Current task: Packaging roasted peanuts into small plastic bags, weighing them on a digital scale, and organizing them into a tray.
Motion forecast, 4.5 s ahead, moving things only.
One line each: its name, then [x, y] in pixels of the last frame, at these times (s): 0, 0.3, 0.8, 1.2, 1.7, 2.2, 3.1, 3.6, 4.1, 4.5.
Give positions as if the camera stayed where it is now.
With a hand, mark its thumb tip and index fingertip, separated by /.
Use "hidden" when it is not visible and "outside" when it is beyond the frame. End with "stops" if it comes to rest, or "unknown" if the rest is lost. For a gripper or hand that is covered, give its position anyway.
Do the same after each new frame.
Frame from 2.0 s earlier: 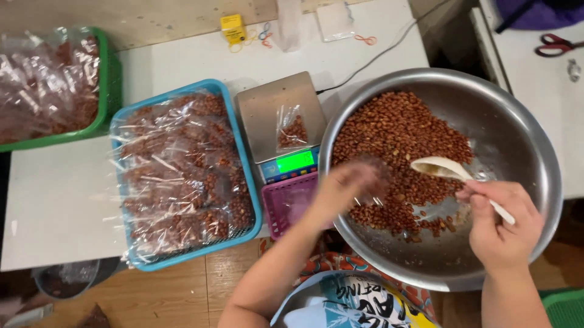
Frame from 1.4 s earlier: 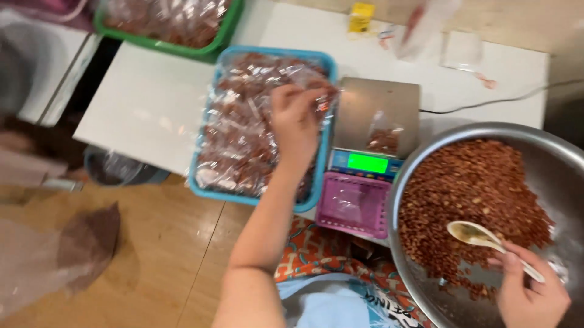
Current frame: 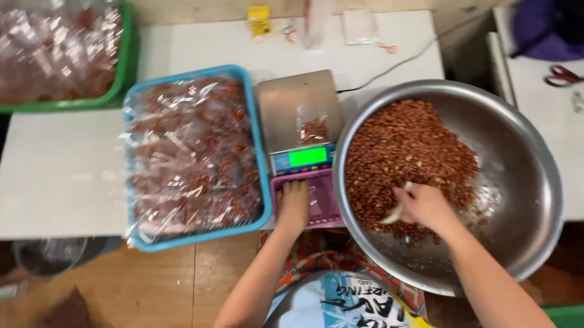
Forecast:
white plastic spoon: [398, 208] [394, 186] [409, 194] [440, 187] [486, 185] [393, 198] [437, 193] [472, 186] [403, 202] [393, 203]
small clear bag of peanuts: [313, 127] [313, 127] [313, 127] [313, 127] [313, 127] [313, 127] [365, 175] [373, 175] [302, 123] [302, 123]
small clear bag of peanuts: hidden hidden [317, 187] [370, 191] [392, 182] [301, 100] [318, 124] [318, 124] [280, 83] [159, 187]
left hand: [304, 201]/[305, 187] [307, 198]/[312, 195] [313, 185]/[313, 182] [365, 187]/[365, 183] [399, 173]/[407, 173] [302, 92]/[308, 88] [371, 193]/[373, 147] [385, 169]/[390, 170] [281, 91]/[288, 86] [158, 191]/[166, 179]
right hand: [395, 193]/[401, 203] [403, 176]/[392, 178] [429, 183]/[417, 186] [475, 182]/[455, 181] [498, 205]/[497, 196] [404, 202]/[399, 196] [461, 197]/[454, 189] [478, 204]/[482, 194] [413, 211]/[410, 201] [407, 207]/[404, 200]

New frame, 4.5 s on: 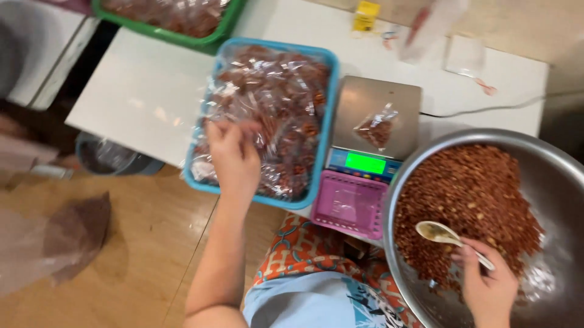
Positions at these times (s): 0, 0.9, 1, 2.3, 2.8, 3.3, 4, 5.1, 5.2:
white plastic spoon: [452, 240] [454, 236] [451, 234] [454, 232] [443, 226] [469, 237] [551, 260] [459, 259] [461, 260]
small clear bag of peanuts: [377, 128] [377, 128] [377, 128] [377, 128] [377, 128] [377, 128] [377, 128] [416, 104] [454, 148]
small clear bag of peanuts: [251, 133] [245, 169] [233, 174] hidden hidden hidden hidden hidden hidden
small clear bag of peanuts: hidden hidden hidden hidden hidden hidden [476, 238] [386, 131] [386, 131]
left hand: [247, 136]/[258, 128] [239, 166]/[242, 161] [224, 173]/[230, 166] [358, 196]/[365, 189] unknown
right hand: [467, 249]/[466, 242] [471, 239]/[471, 238] [467, 242]/[468, 241] [469, 221]/[461, 224] [459, 220]/[449, 217] [495, 237]/[484, 233] outside/[575, 263] [465, 261]/[470, 258] [469, 260]/[476, 258]

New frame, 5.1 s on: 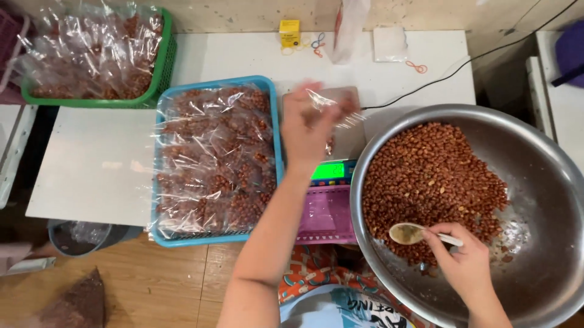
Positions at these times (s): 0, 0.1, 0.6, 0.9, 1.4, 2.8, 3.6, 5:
white plastic spoon: [422, 235] [425, 235] [430, 250] [431, 250] [439, 256] [409, 220] [489, 215] [482, 226]
small clear bag of peanuts: [336, 108] [381, 136] [409, 215] [408, 218] [411, 230] [336, 126] stops
small clear bag of peanuts: [325, 141] [325, 141] [325, 141] [325, 141] [325, 141] [366, 169] [414, 216] [417, 226]
left hand: [334, 115]/[324, 92] [366, 141]/[361, 126] [411, 225]/[424, 207] [410, 220]/[423, 212] [414, 208]/[426, 222] [366, 180]/[359, 145] [416, 239]/[419, 195] [413, 249]/[423, 212]
right hand: [428, 235]/[432, 231] [431, 233]/[436, 229] [436, 245]/[423, 223] [437, 244]/[425, 219] [443, 250]/[435, 221] [425, 220]/[418, 215] [500, 233]/[503, 222] [494, 247]/[494, 235]

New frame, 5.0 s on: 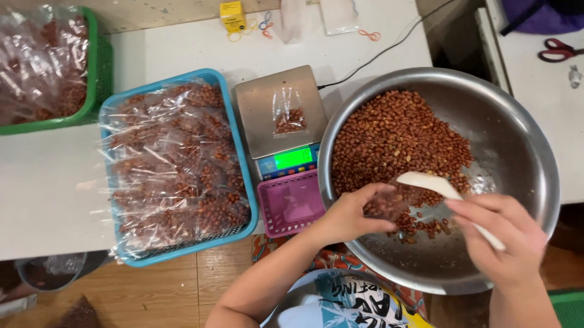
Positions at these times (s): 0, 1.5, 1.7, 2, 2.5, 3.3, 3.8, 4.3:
white plastic spoon: [447, 195] hidden hidden [406, 173] [401, 193] [371, 175] [416, 179] [408, 191]
small clear bag of peanuts: [288, 116] [96, 103] [123, 113] stops
small clear bag of peanuts: [388, 204] [290, 115] stops
small clear bag of peanuts: hidden hidden hidden hidden hidden hidden [345, 192] [387, 189]
left hand: [386, 229]/[391, 189] [81, 108]/[79, 96] [121, 113]/[105, 114] [119, 116]/[100, 112] [297, 197]/[299, 191] [284, 194]/[291, 194] [330, 189]/[327, 189] [392, 204]/[388, 171]

